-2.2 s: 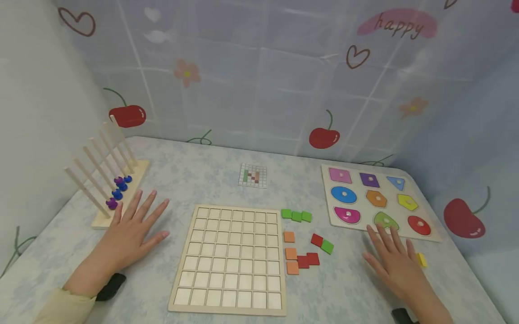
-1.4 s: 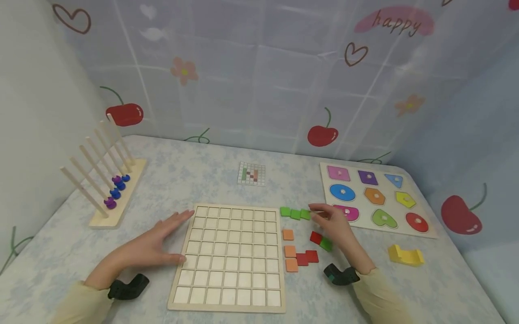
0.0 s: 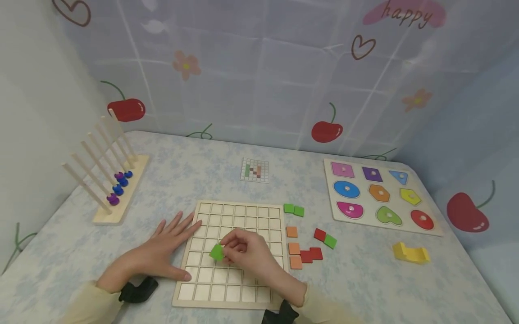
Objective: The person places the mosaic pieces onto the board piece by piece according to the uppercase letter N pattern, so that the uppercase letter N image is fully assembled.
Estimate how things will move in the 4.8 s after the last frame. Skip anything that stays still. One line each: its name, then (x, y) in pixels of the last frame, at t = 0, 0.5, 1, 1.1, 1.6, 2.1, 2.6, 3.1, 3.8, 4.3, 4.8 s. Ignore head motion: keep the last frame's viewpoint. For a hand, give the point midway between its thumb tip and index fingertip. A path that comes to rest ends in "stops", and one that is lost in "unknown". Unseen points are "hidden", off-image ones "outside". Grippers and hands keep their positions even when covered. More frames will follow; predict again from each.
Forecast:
green square mosaic tile: (217, 252) (205, 270) (204, 275) stops
green square mosaic tile: (298, 212) (298, 212) (298, 212) (298, 212) (298, 211) (298, 211) (299, 211) (296, 209) (211, 253) (208, 259) (208, 260)
right hand: (223, 249) (210, 266) (210, 272) (211, 271) (282, 214) (303, 207) (301, 211) (299, 207) (214, 247) (211, 255) (219, 249)

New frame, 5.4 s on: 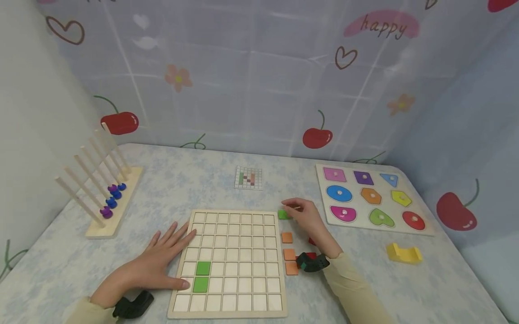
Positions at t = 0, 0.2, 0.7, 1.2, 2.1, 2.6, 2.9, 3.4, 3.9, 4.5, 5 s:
green square mosaic tile: (283, 214) (282, 215) (283, 214) (272, 210) (206, 249) (205, 254) stops
green square mosaic tile: (325, 245) (325, 245) (325, 245) (325, 245) (325, 245) (325, 245) (325, 245) (325, 245) (324, 244) (324, 244) (257, 218)
right hand: (285, 205) (285, 212) (284, 213) (273, 206) (210, 245) (210, 248) (236, 234) (320, 230) (327, 242) (327, 241) (264, 216)

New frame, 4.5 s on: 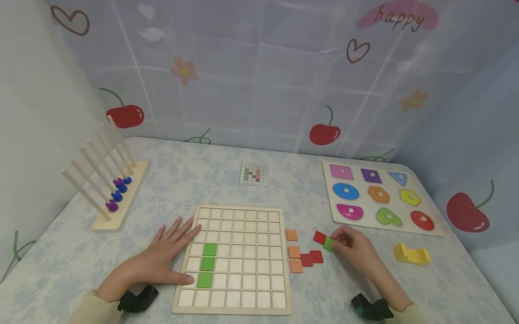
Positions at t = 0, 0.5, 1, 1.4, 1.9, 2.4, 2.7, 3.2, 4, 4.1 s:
green square mosaic tile: (329, 244) (263, 216) (214, 231) (211, 237) stops
orange square mosaic tile: (294, 252) (294, 252) (294, 252) (294, 252) (294, 252) (294, 252) (294, 253) (294, 253) (258, 259) (252, 261)
right hand: (332, 240) (269, 214) (218, 228) (217, 232) (241, 225) (297, 243) (295, 249) (296, 251) (261, 254) (255, 256)

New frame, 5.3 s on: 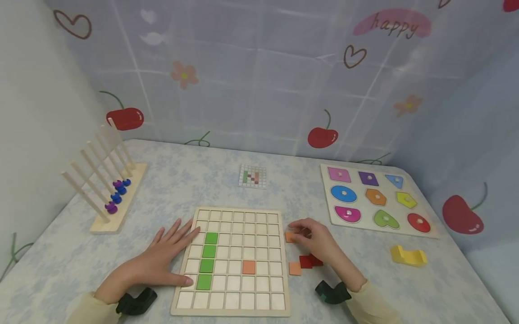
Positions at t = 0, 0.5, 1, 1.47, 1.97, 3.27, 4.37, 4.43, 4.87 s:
orange square mosaic tile: (289, 237) (290, 237) (278, 236) (251, 248) (249, 253) stops
orange square mosaic tile: (295, 268) (295, 268) (295, 268) hidden hidden (294, 269) (250, 241) stops
right hand: (291, 233) (291, 238) (281, 234) (256, 246) (253, 248) (293, 266) (254, 236) (254, 235) (291, 223)

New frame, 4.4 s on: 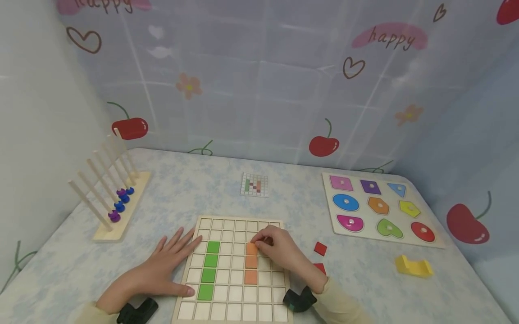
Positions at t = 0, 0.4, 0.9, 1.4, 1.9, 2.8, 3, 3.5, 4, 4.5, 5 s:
red square mosaic tile: (320, 248) (320, 248) (320, 248) (320, 252) (256, 251) (224, 261) stops
red square mosaic tile: (319, 268) (319, 268) (319, 268) (319, 268) (319, 268) (319, 268) (319, 268) (319, 268) (319, 268) (320, 267) (266, 254)
right hand: (256, 243) (293, 231) (322, 247) (323, 249) (261, 246) (228, 258) (228, 256) (293, 248) (318, 268) (319, 264) (272, 250)

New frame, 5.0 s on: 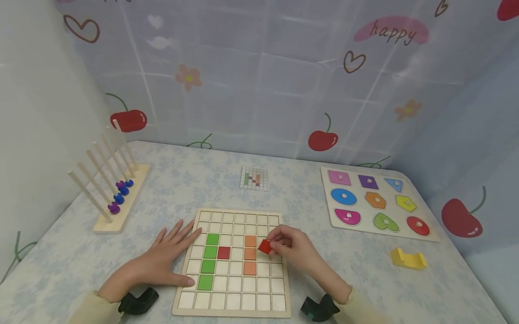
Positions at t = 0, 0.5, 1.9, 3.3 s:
red square mosaic tile: (265, 247) (237, 260) (236, 268) (236, 268)
red square mosaic tile: (306, 264) (306, 264) (306, 263) (250, 282)
right hand: (271, 243) (243, 257) (307, 262) (254, 279)

